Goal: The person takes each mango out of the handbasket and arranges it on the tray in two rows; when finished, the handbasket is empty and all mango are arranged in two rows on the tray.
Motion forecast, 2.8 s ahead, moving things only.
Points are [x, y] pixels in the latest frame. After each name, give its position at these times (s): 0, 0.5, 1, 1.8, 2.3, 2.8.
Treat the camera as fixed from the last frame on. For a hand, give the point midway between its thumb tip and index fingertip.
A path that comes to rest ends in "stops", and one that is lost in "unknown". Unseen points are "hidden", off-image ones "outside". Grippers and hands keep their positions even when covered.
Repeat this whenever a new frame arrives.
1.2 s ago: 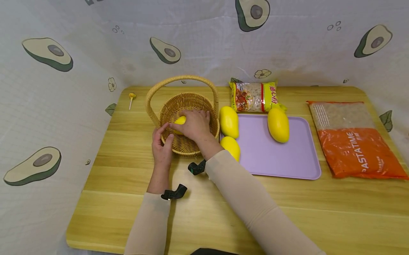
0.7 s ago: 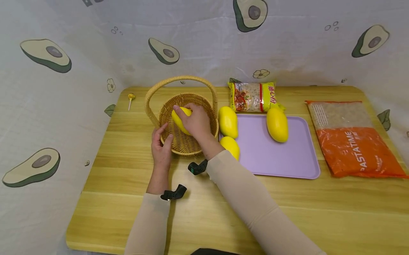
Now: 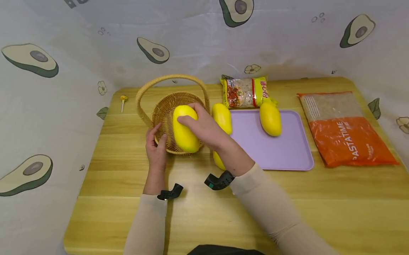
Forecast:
yellow mango: [186, 129] [235, 155] [263, 157] [272, 155] stops
right hand: [188, 113] [230, 145] [265, 138] [278, 143] stops

